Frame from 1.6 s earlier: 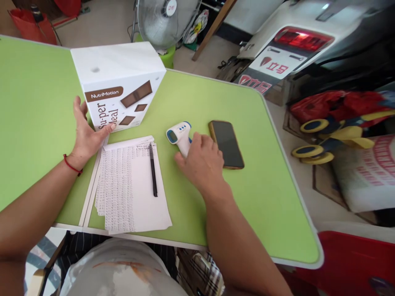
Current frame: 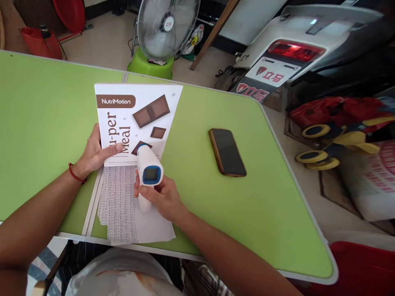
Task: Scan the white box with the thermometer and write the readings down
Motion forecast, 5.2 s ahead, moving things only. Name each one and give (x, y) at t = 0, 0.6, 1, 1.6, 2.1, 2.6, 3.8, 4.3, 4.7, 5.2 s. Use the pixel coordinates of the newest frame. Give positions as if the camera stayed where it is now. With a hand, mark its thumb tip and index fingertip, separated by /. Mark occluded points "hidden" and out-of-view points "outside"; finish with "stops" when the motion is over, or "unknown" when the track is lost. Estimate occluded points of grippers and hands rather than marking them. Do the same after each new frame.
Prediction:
white NutriMotion box: (136, 123) (136, 122) (136, 122) (133, 110) stops
white and blue infrared thermometer: (148, 171) (149, 170) (149, 170) (169, 153) (182, 147) (185, 155) stops
black pen: (156, 179) (156, 179) (156, 179) (156, 179) (156, 179) (156, 179) (173, 180) stops
left hand: (123, 147)/(114, 131) (122, 147)/(114, 130) (122, 147)/(114, 130) (122, 144)/(107, 118) unknown
right hand: (137, 188)/(138, 181) (139, 188)/(140, 184) (139, 187)/(140, 184) (158, 164)/(162, 156) (176, 156)/(183, 156) (151, 168)/(158, 167) (145, 172)/(150, 175) stops

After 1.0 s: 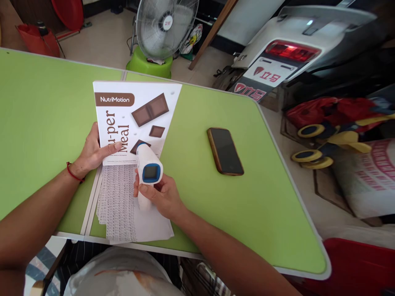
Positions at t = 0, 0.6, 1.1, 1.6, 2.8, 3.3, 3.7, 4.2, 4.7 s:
white NutriMotion box: (135, 121) (131, 109) (131, 108) stops
white and blue infrared thermometer: (148, 169) (167, 152) (180, 147) (184, 154) stops
black pen: (155, 178) (155, 178) (155, 178) (155, 178) (171, 179) stops
left hand: (121, 146)/(113, 129) (120, 143)/(106, 117) unknown
right hand: (137, 186)/(138, 183) (157, 163)/(160, 155) (175, 155)/(182, 155) (149, 167)/(157, 166) (144, 171)/(148, 174) stops

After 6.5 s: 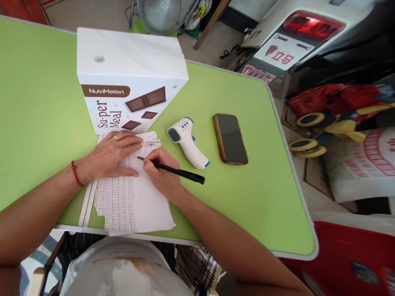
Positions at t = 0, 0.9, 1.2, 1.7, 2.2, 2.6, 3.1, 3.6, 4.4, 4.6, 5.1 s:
white NutriMotion box: (130, 82) (130, 82) (128, 83) (126, 90) (129, 104) (129, 103) (130, 104) (130, 103) (133, 91) (128, 87) (133, 81)
white and blue infrared thermometer: (188, 142) (188, 142) (184, 137) (191, 123) (148, 160) (147, 158) (149, 158) (148, 158) (187, 129) (178, 132) (175, 137)
black pen: (172, 169) (154, 168) stops
left hand: (137, 175)/(143, 148) (135, 154)/(132, 142) (117, 122)/(79, 90) (119, 125)/(98, 102) (116, 128)/(104, 112) (116, 127)/(105, 113) (117, 128)/(105, 113) (117, 128)/(105, 113) (121, 127)/(104, 97) (120, 122)/(103, 96) (132, 143)/(127, 143)
right hand: (146, 161)/(149, 165) (159, 155)/(144, 151) (180, 147)/(185, 134) (174, 143)/(186, 128) (132, 175)/(133, 171) (130, 173)/(132, 170) (131, 174)/(134, 174) (132, 175)/(133, 172) (169, 146)/(171, 137) (173, 145)/(176, 129) (176, 146)/(171, 132)

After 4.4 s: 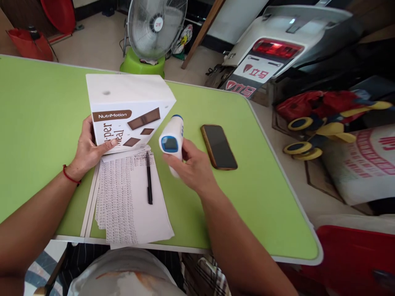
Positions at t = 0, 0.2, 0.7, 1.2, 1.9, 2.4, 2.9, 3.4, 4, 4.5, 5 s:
white and blue infrared thermometer: (173, 142) (169, 144) (166, 148) (171, 155) stops
black pen: (149, 178) (149, 178) (149, 178) (139, 184) (167, 181) stops
left hand: (119, 142)/(104, 118) (118, 138)/(104, 117) (129, 155)/(124, 155) (134, 185)/(135, 163) stops
right hand: (162, 156)/(164, 149) (167, 156)/(169, 141) (170, 156)/(164, 144) (150, 166)/(145, 170) (143, 172)/(148, 178) (141, 174)/(146, 180) (142, 175)/(147, 181) (142, 175)/(148, 181) stops

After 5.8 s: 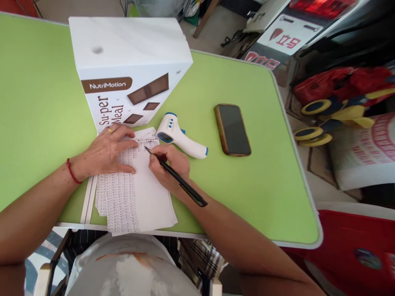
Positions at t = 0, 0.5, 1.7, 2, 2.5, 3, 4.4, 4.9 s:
white NutriMotion box: (127, 74) (127, 74) (129, 101) (129, 102) (130, 102) (131, 101) (124, 83) (126, 79)
white and blue infrared thermometer: (180, 138) (180, 138) (150, 159) (150, 157) (151, 159) (152, 159) (168, 130) (173, 138)
black pen: (177, 177) (151, 168) hidden hidden hidden hidden (150, 167) (150, 167)
left hand: (135, 171)/(136, 148) (130, 149)/(124, 138) (115, 127)/(106, 110) (117, 125)/(102, 109) (117, 126)/(103, 108) (117, 124)/(105, 109) (115, 121)/(92, 89) unknown
right hand: (152, 155)/(151, 158) (157, 151)/(144, 147) (138, 182)/(136, 171) (137, 177)/(135, 166) (135, 177)/(138, 174) (135, 177)/(136, 171) (164, 142)/(168, 128) (156, 151)/(154, 144)

